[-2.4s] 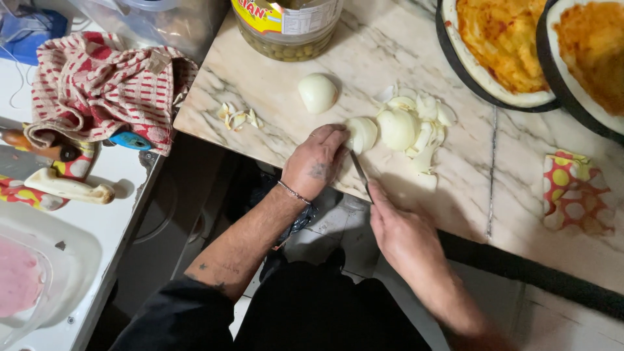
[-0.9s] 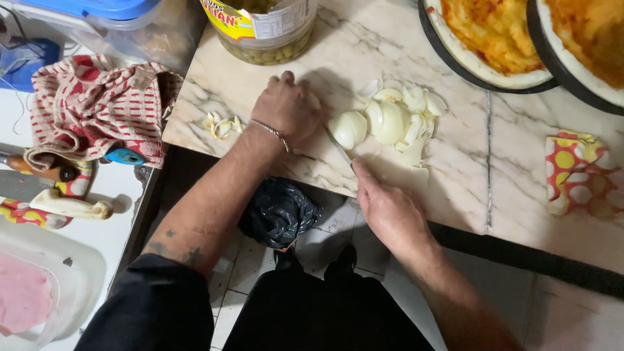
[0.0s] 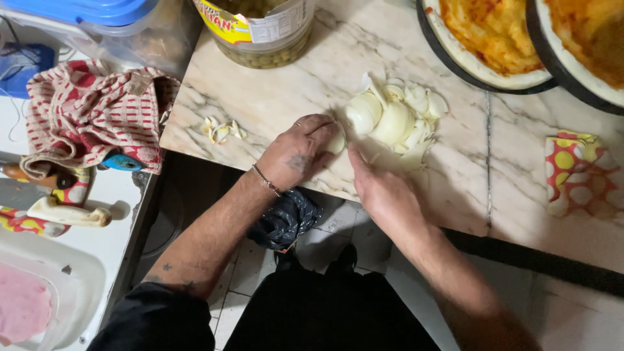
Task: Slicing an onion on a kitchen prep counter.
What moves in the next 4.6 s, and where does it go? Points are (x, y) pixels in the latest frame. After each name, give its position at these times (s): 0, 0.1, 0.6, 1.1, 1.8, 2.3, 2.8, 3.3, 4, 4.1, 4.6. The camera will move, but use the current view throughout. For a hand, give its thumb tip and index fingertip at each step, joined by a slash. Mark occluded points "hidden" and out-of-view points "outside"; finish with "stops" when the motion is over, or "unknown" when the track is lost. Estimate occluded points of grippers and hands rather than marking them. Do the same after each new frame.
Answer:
black-handled knife: (349, 146) (348, 143) (347, 142) (354, 152) (354, 154) (367, 166) (340, 137) (357, 154) (363, 159) (355, 155) (359, 178)
left hand: (333, 156)/(338, 125) (332, 157)/(338, 125) (331, 156)/(337, 124) (326, 155)/(332, 122) (328, 155)/(333, 124) (328, 155)/(331, 127) (329, 155)/(331, 127) (330, 154)/(327, 131) stops
right hand: (360, 182)/(356, 149) (358, 182)/(353, 150) (358, 175)/(356, 145) (363, 183)/(359, 149) (364, 181)/(358, 149) (379, 201)/(371, 168) (358, 168)/(349, 139) (372, 185)/(365, 152) (378, 194)/(369, 160) (370, 185)/(362, 152) (375, 201)/(364, 175)

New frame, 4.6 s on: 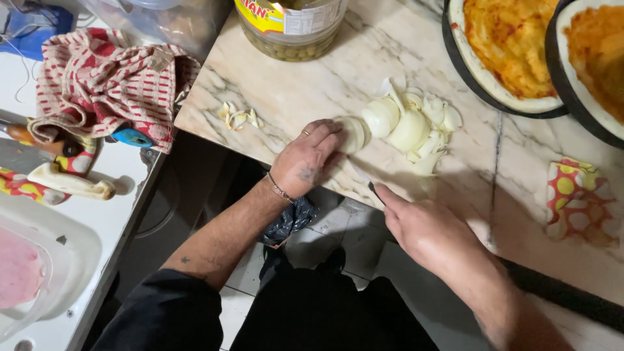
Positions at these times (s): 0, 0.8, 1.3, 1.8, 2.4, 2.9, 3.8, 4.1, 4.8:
black-handled knife: (371, 186) (363, 171) (362, 161) (369, 187) (344, 151) (356, 164) (358, 175) (346, 163) (356, 175)
left hand: (341, 158)/(343, 136) (339, 159)/(342, 136) (337, 159)/(339, 137) (338, 158)/(339, 137) (335, 158)/(339, 138) (334, 157)/(335, 138) (332, 157)/(333, 138) stops
right hand: (385, 210)/(376, 184) (374, 194)/(365, 166) (373, 188)/(367, 158) (385, 216)/(376, 183) (361, 185)/(353, 153) (370, 194)/(366, 161) (376, 208)/(371, 173) (360, 193)/(357, 161) (368, 207)/(365, 172)

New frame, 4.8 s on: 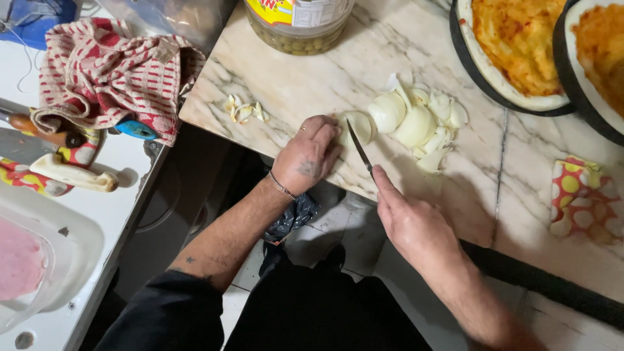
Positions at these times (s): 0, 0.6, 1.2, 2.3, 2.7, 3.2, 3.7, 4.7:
black-handled knife: (371, 170) (351, 156) (367, 173) (613, 162) stops
left hand: (340, 152)/(339, 132) (337, 152)/(338, 133) (337, 147)/(335, 131) (410, 129)/(420, 89) (410, 125)/(422, 92) (417, 101)/(419, 90) (413, 117)/(424, 91) (425, 130)/(421, 114)
right hand: (376, 202)/(375, 167) (360, 187)/(358, 154) (371, 200)/(371, 167) (416, 152)/(449, 99) (413, 135)/(434, 91) (430, 127)/(444, 93) (419, 134)/(438, 100) (430, 150)/(440, 104)

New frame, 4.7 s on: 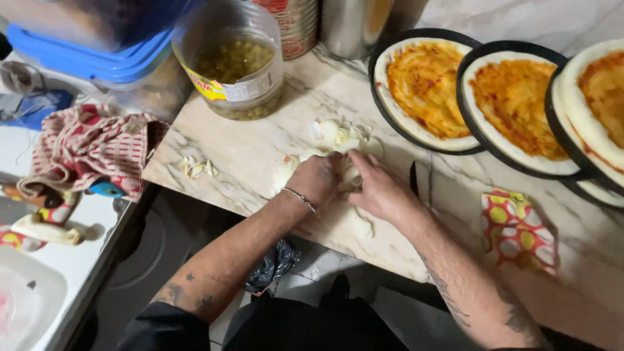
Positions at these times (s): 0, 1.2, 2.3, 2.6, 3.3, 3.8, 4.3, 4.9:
pile of onion slices: (341, 168) (328, 175) (328, 173) (324, 170) (324, 175) stops
left hand: (339, 175)/(338, 162) (327, 147)/(319, 147) (318, 155)/(317, 138) (309, 178)/(303, 150) (311, 136)/(314, 133) (330, 156)/(319, 147) (321, 162)/(320, 153) (315, 153)/(319, 146)
right hand: (348, 192)/(349, 153) (335, 172)/(334, 142) (342, 168)/(345, 157) (325, 177)/(328, 147) (331, 154)/(340, 140) (326, 166)/(325, 127) (335, 162)/(337, 153) (331, 159)/(334, 148)

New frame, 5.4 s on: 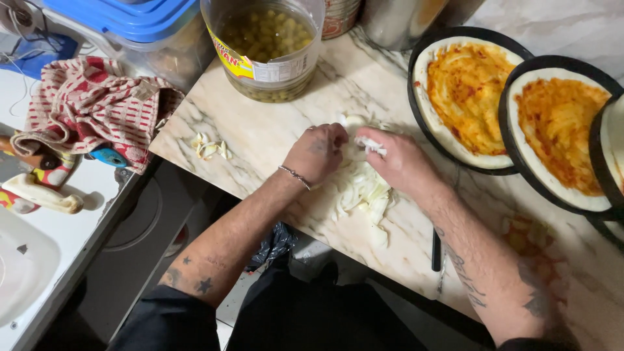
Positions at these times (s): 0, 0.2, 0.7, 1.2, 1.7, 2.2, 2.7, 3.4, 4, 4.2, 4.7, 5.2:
left hand: (341, 151)/(344, 140) (348, 165)/(347, 137) (349, 139)/(344, 134) (342, 136)/(341, 133) (348, 137)/(350, 116) (363, 131)/(354, 118) (357, 150)/(364, 134) (361, 144)/(359, 136) (362, 143)/(355, 137) (354, 147)/(345, 135) (360, 169)/(358, 152) (360, 151)/(362, 133)
right hand: (367, 152)/(360, 133) (366, 169)/(367, 148) (356, 162)/(366, 127) (366, 151)/(362, 128) (370, 119)/(369, 116) (370, 135)/(374, 131) (371, 151)/(376, 145) (368, 149)/(369, 144) (370, 149)/(374, 145) (377, 147)/(380, 144) (368, 177)/(377, 155) (365, 162)/(370, 139)

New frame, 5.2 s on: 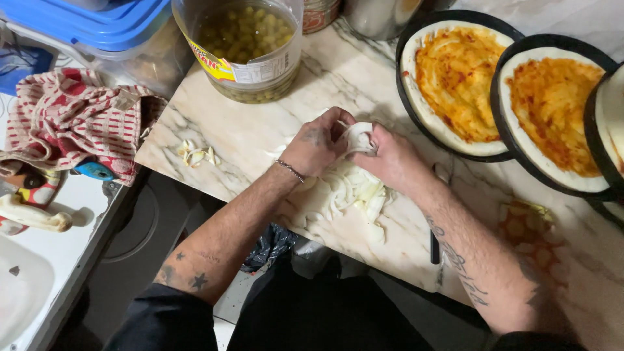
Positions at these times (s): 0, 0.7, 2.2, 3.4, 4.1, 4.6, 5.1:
pile of onion slices: (351, 175) (332, 165) (344, 161) (347, 167) stops
left hand: (350, 145)/(352, 126) (286, 163)/(290, 131) (343, 153)/(334, 138) (334, 151)/(331, 135) (326, 153)/(327, 131) (344, 138)/(332, 128) (343, 136)/(343, 122)
right hand: (356, 156)/(360, 132) (343, 176)/(346, 138) (352, 158)/(354, 134) (357, 157)/(357, 138) (359, 158)/(358, 144) (343, 157)/(344, 115) (356, 140)/(356, 127)

